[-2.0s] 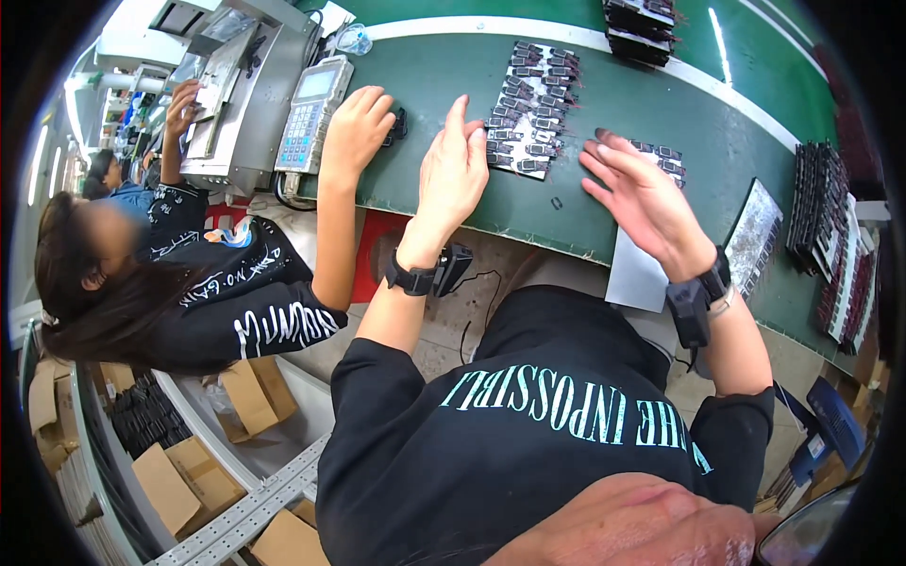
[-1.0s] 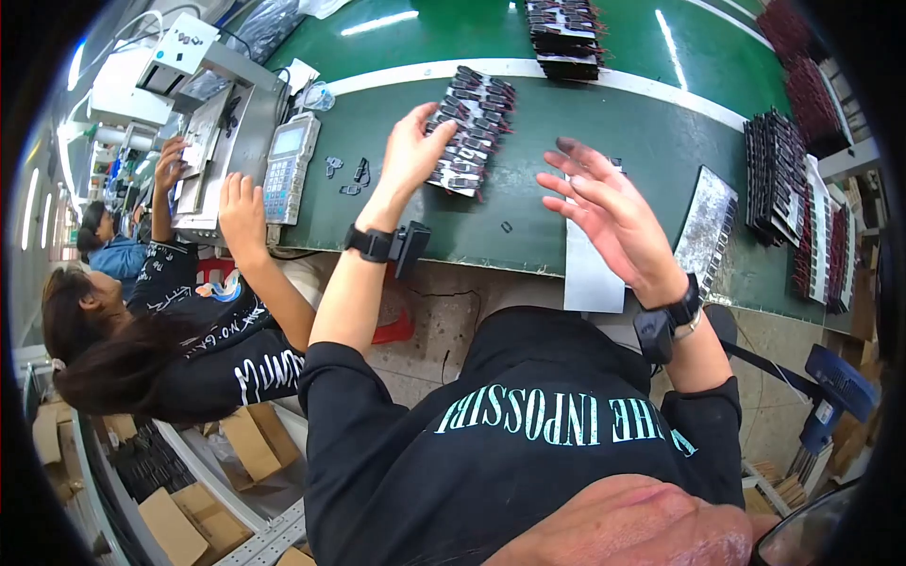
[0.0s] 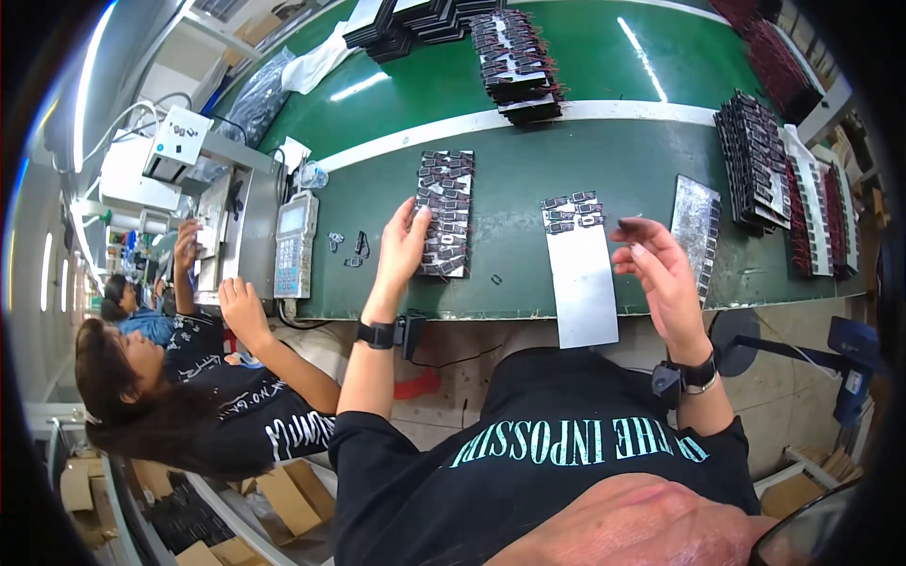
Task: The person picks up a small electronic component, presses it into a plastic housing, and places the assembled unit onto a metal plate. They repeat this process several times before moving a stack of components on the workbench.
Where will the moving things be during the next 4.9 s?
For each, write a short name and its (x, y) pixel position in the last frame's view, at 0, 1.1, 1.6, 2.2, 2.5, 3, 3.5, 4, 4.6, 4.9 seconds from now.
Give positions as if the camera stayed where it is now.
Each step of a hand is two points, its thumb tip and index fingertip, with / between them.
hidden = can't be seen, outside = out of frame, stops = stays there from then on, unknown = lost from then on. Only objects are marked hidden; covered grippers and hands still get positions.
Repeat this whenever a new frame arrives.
stack of loaded metal plates: (515, 64) (515, 64) (515, 64) (515, 64) (515, 64) (515, 64) (515, 64) (512, 64) (556, 41) (562, 27)
left hand: (423, 210)/(416, 197) (514, 86)/(540, 65) (514, 95)/(535, 60) (524, 108)/(557, 75) (524, 110)/(556, 76) (547, 105)/(557, 55) (451, 54)/(469, 79) (473, 44)/(506, 57) (532, 19)/(552, 29) (541, 4)/(561, 15)
right hand: (633, 252)/(618, 226) (715, 309)/(717, 297) (706, 310)/(711, 299) (706, 314)/(711, 301) (704, 315)/(708, 300) (712, 311)/(712, 298) (629, 65)/(608, 78) (529, 37)/(502, 59) (557, 36)/(540, 43) (569, 20)/(558, 28)

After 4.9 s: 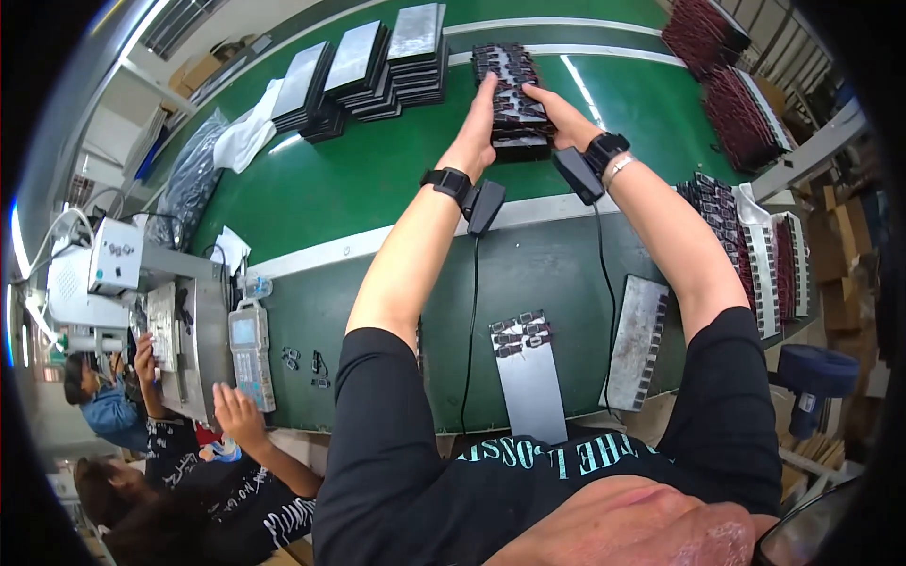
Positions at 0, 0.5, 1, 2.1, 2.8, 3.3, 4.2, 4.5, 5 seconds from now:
stack of loaded metal plates: (512, 99) (490, 73) (510, 85) stops
stack of loaded metal plates: (715, 219) (715, 219) (715, 219) (706, 236) (713, 235) (716, 242) (722, 215) (678, 183) (599, 88)
left hand: (491, 76)/(512, 85) (464, 59)/(487, 68) (523, 105)/(511, 109) (680, 211)/(666, 231) (697, 253)/(684, 239) (715, 258)/(700, 244) (701, 231)/(683, 228) (671, 187)/(678, 192) (576, 82)/(597, 84)
right hand: (520, 88)/(507, 97) (503, 59)/(494, 62) (759, 194)/(739, 142) (741, 239)/(719, 237) (747, 246)/(726, 250) (750, 251)/(726, 257) (752, 234)/(734, 233) (709, 186)/(693, 187) (611, 78)/(601, 91)

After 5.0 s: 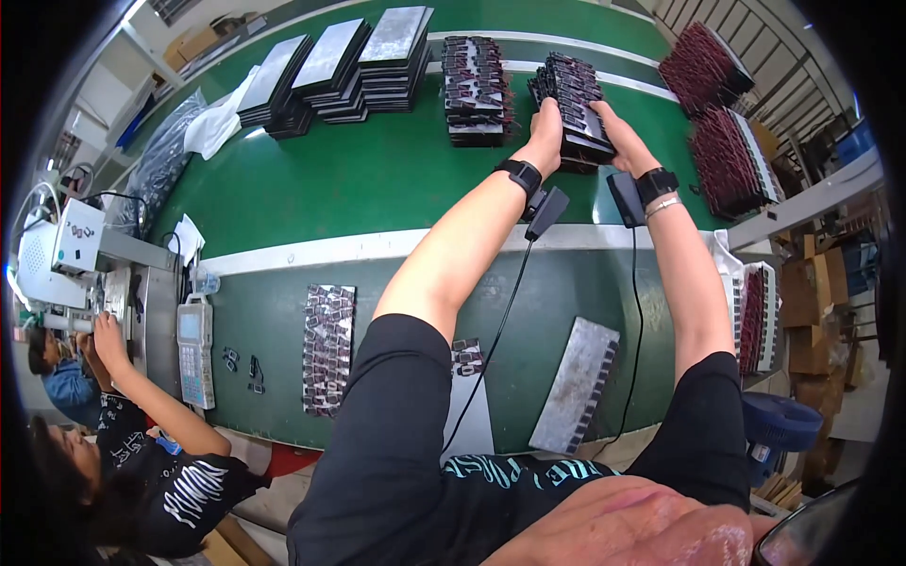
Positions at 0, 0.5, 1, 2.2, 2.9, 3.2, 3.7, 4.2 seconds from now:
metal plate filled with assembled units: (328, 348) (328, 348) (328, 348) (328, 348) (328, 348) (328, 348) (331, 337) (370, 301)
stack of loaded metal plates: (573, 109) (562, 104) (562, 102) (564, 104) (563, 102) (556, 104) (539, 157) (539, 157)
left hand: (549, 100)/(572, 105) (535, 91)/(543, 103) (557, 122)/(532, 115) (525, 232)/(538, 220) (372, 365)/(377, 351) (344, 373)/(346, 360) (352, 372)/(296, 347) (374, 347)/(304, 292)
right hand: (588, 100)/(576, 113) (577, 94)/(568, 107) (582, 96)/(580, 105) (580, 90)/(580, 86) (600, 100)/(581, 85) (603, 102)/(584, 87) (540, 326)/(489, 322) outside

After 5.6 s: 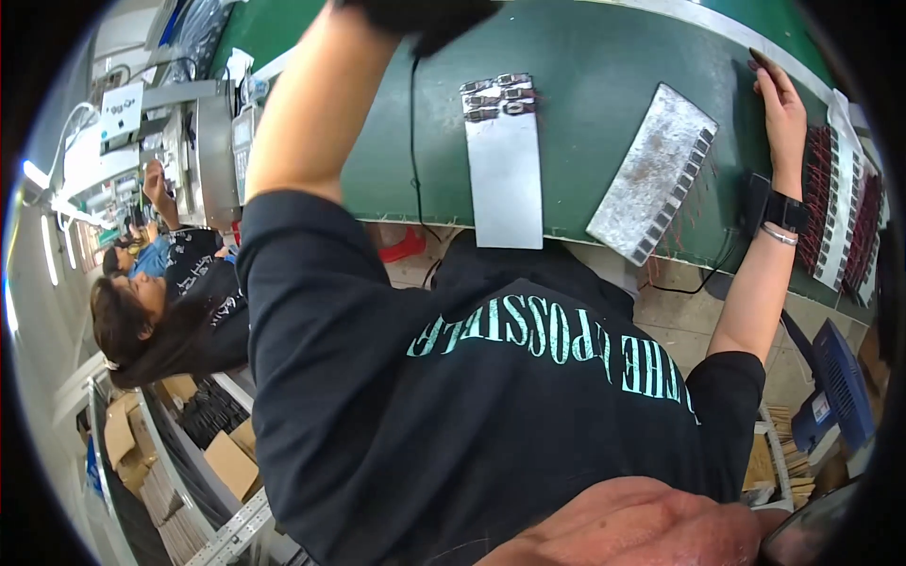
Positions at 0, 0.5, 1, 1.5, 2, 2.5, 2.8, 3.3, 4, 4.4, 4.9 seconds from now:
bunch of black plastic housings: hidden (285, 158) (337, 140) (402, 123) (393, 122) (383, 120) stops
black plastic housing: hidden hidden hidden hidden hidden (454, 124) (458, 140) (467, 165) (488, 157) (476, 137) (471, 151)
small wired electronic component: hidden hidden hidden hidden (714, 114) (751, 137) (572, 164) (552, 167) (496, 160) (478, 136) (470, 151)
right hand: (758, 71)/(752, 51) (715, 128)/(731, 99) (716, 128)/(719, 102) (711, 124)/(712, 106) (722, 127)/(723, 113) (745, 145)/(745, 128) (597, 168)/(591, 149) (567, 168)/(561, 154) (520, 160)/(518, 144) (502, 140)/(500, 128) (488, 150)/(489, 140)

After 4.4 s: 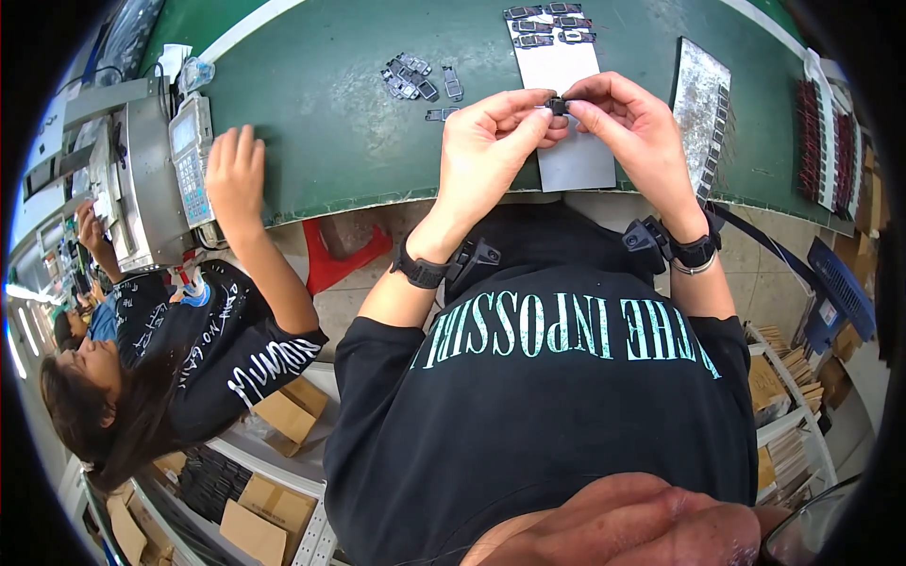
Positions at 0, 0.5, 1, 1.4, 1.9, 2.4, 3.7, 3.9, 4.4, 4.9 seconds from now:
black plastic housing: (555, 105) (548, 121) (548, 130) (567, 61) (586, 54) stops
small wired electronic component: (558, 105) (548, 121) (548, 130) (567, 61) (583, 55) stops
black plastic housing: (452, 82) (452, 82) (452, 82) (452, 82) (452, 82) (495, 113) (568, 123) (555, 107) (568, 111) (548, 79)
small wired electronic component: hidden hidden hidden hidden hidden (713, 100) (570, 119) (558, 108) (569, 111) (548, 80)
left hand: (544, 113)/(549, 94) (532, 126)/(542, 107) (540, 134)/(534, 130) (553, 149)/(551, 144) (491, 124)/(479, 113) (498, 130)/(491, 113) (555, 126)/(556, 118) (544, 109)/(543, 104) (555, 114)/(555, 110) (559, 121)/(559, 118)
right hand: (577, 110)/(568, 96) (562, 121)/(553, 109) (567, 126)/(562, 107) (589, 61)/(587, 49) (674, 79)/(665, 58) (732, 119)/(733, 103) (594, 135)/(590, 121) (582, 114)/(578, 104) (586, 111)/(573, 95) (584, 125)/(575, 111)

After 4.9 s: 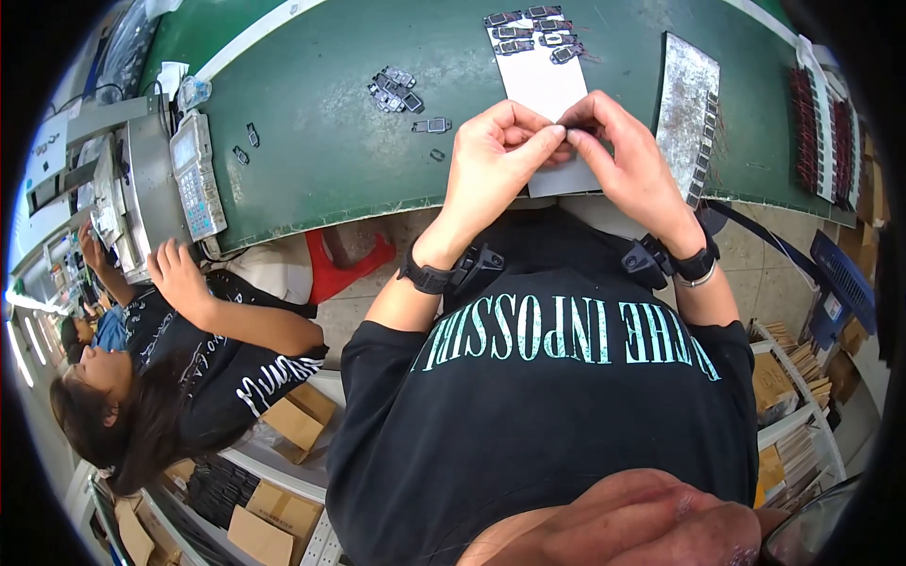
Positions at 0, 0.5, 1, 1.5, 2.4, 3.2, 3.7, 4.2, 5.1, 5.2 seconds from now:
black plastic housing: (540, 88) (522, 64) (537, 65) stops
small wired electronic component: (542, 90) (522, 64) (535, 66) stops
black plastic housing: (432, 125) (438, 122) (445, 119) (451, 116) (576, 116) (597, 137) (606, 135) (591, 127) (582, 113) (573, 106)
small wired electronic component: hidden hidden (714, 100) (719, 102) (586, 120) (603, 144) (611, 143) (592, 131) (578, 116) (567, 109)
left hand: (551, 131)/(551, 127) (509, 66)/(499, 73) (459, 56)/(449, 56) (440, 130)/(440, 112) (570, 121)/(580, 108) (591, 143)/(599, 134) (596, 142)/(604, 136) (579, 131)/(589, 124) (562, 112)/(563, 108) (557, 110)/(558, 105)
right hand: (576, 133)/(566, 120) (720, 97)/(714, 74) (713, 100)/(714, 87) (721, 105)/(716, 86) (605, 125)/(601, 110) (614, 147)/(611, 141) (619, 150)/(619, 143) (597, 135)/(598, 123) (603, 141)/(601, 117) (611, 140)/(611, 116)

